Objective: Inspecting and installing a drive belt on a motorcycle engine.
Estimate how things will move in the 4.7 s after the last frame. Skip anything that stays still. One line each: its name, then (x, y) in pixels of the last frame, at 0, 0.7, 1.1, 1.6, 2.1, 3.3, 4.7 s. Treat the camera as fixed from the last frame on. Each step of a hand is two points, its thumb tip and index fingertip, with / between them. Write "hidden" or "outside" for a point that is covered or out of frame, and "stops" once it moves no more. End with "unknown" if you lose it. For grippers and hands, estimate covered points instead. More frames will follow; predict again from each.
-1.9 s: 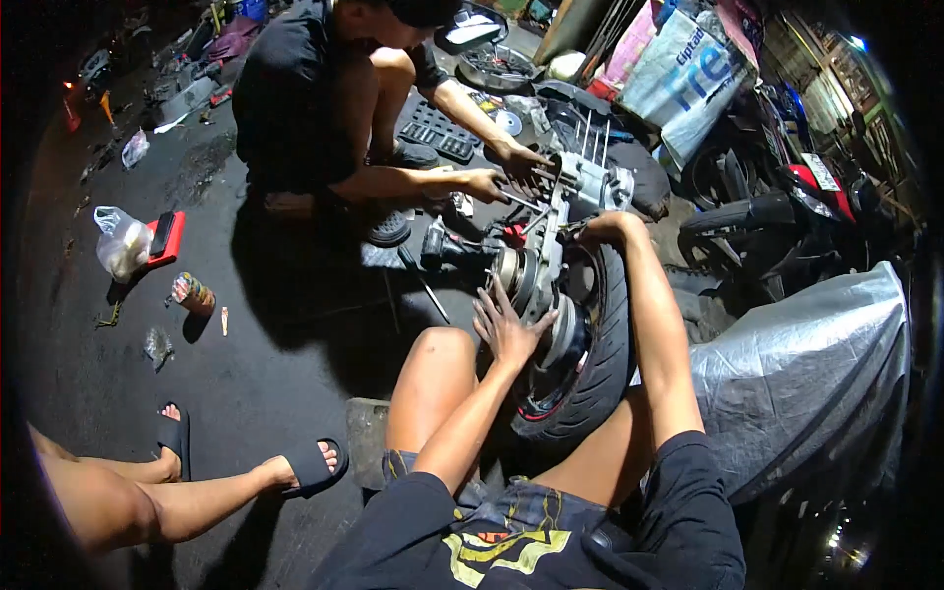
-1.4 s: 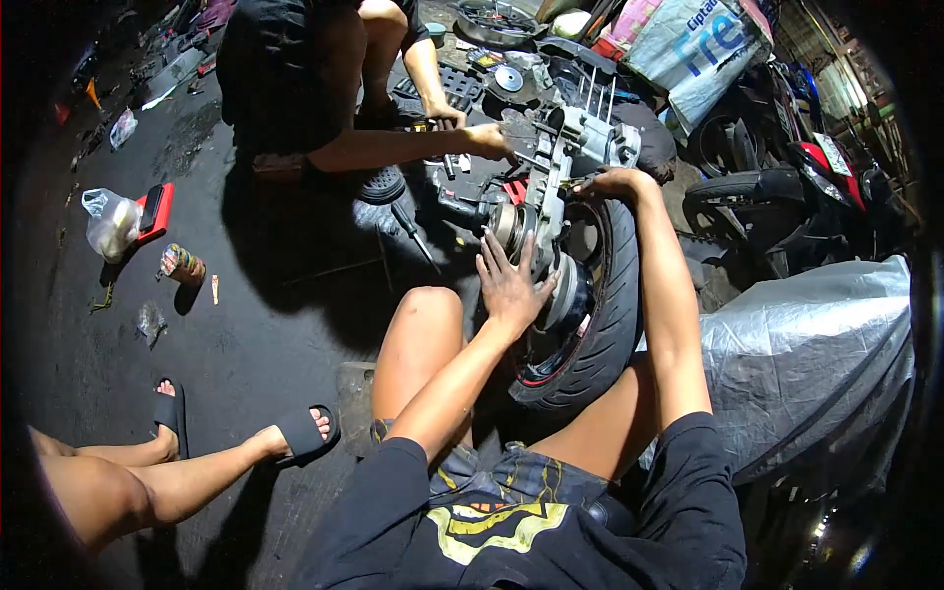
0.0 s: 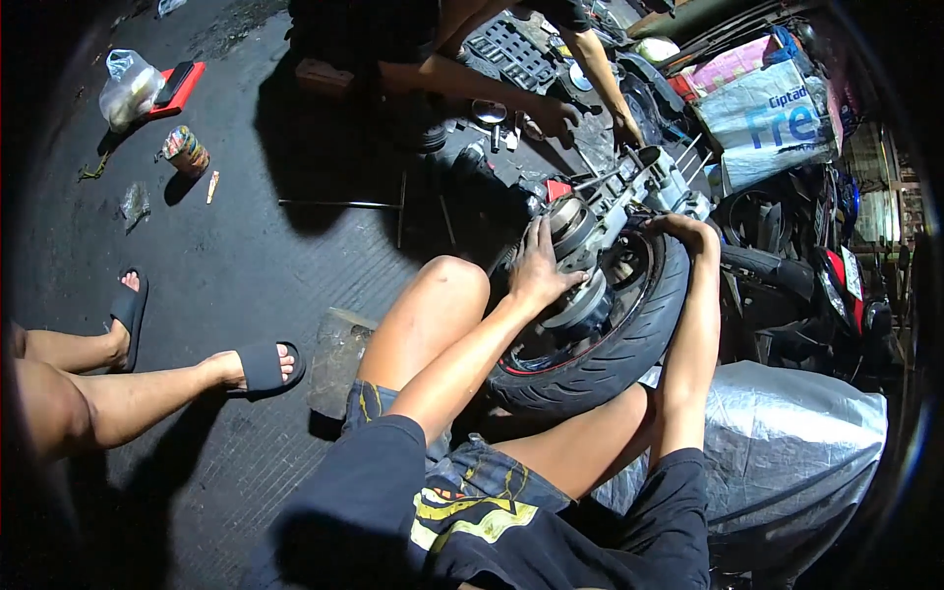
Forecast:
left hand: (583, 279)/(542, 213) (582, 267)/(536, 222) (582, 271)/(534, 220) (584, 272)/(535, 225) (583, 292)/(534, 227) (566, 304)/(537, 233) (566, 301)/(526, 231)
right hand: (670, 214)/(652, 215) (643, 215)/(635, 224) (657, 206)/(643, 214) (654, 215)/(644, 217) (649, 215)/(640, 213) (645, 214)/(633, 216) (636, 225)/(634, 227)

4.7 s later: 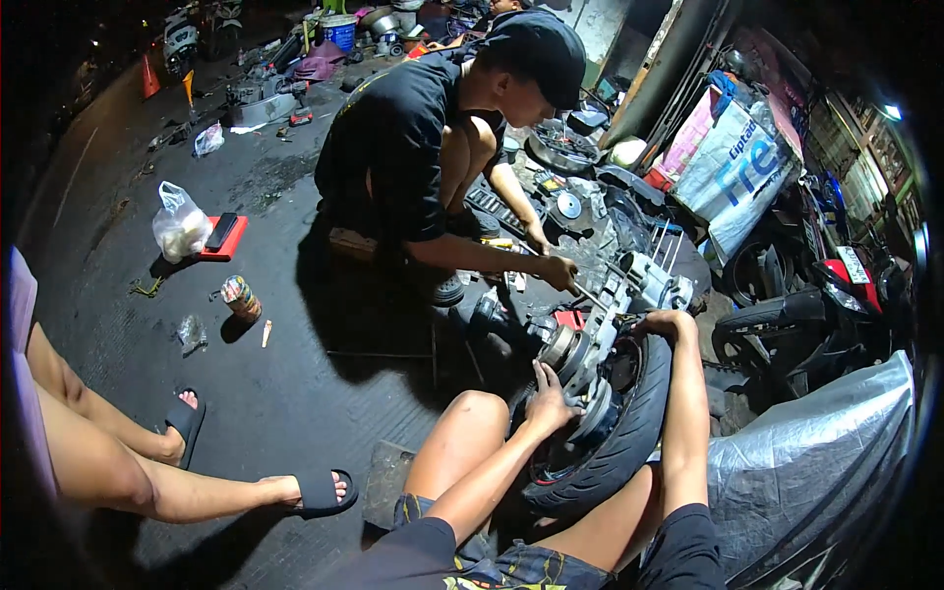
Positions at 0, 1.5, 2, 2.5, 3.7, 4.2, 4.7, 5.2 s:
left hand: (585, 412)/(540, 361) (583, 387)/(538, 366) (587, 387)/(539, 352) (589, 394)/(534, 349) (591, 394)/(541, 343) (591, 394)/(539, 346) (588, 393)/(552, 342) (585, 394)/(544, 344)
right hand: (640, 328)/(640, 330) (635, 324)/(633, 327) (634, 322)/(627, 325) (633, 331)/(634, 326) (652, 319)/(642, 329) (642, 329)/(644, 314) (651, 324)/(639, 320) (643, 327)/(642, 311)

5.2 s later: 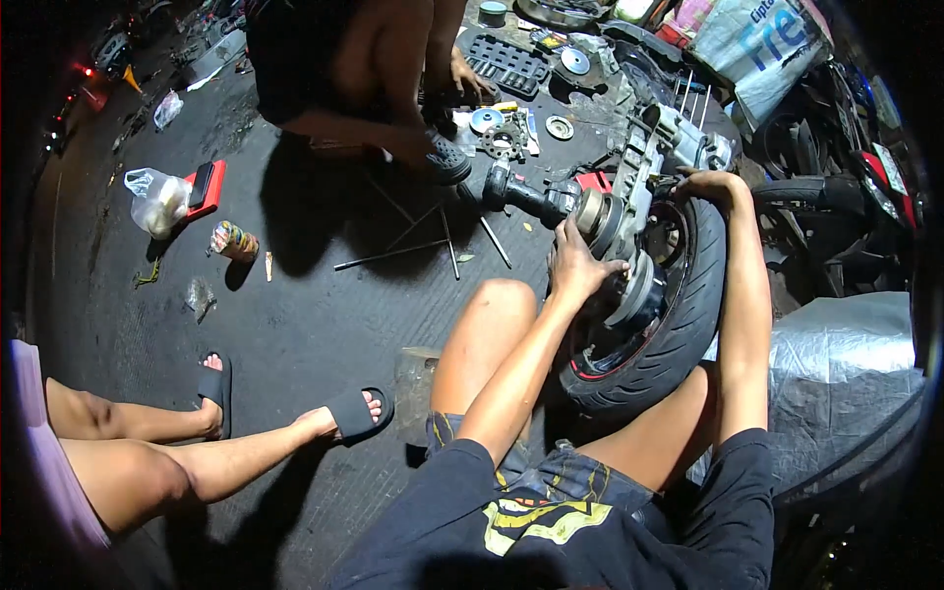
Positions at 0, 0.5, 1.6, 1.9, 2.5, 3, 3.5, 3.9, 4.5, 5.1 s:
motorcycle engine with rear wheel: (646, 257) (648, 256) (648, 259) (646, 257) (645, 255) (645, 256) (645, 257) (645, 260) (624, 255) (624, 259)
left hand: (623, 268)/(570, 213) (622, 268)/(570, 209) (621, 269)/(580, 203) (621, 269)/(570, 212) (621, 246)/(570, 212) (625, 245)/(583, 210) (627, 251)/(589, 211) (629, 254)/(593, 215) (519, 269)/(510, 238) (421, 358)/(418, 349)
right hand: (679, 190)/(675, 172) (673, 191)/(673, 173) (670, 191)/(670, 175) (669, 190)/(666, 175) (670, 192)/(670, 174) (672, 194)/(662, 183) (674, 190)/(671, 179) (671, 184)/(670, 179) (650, 190)/(651, 187) (645, 194)/(651, 192)

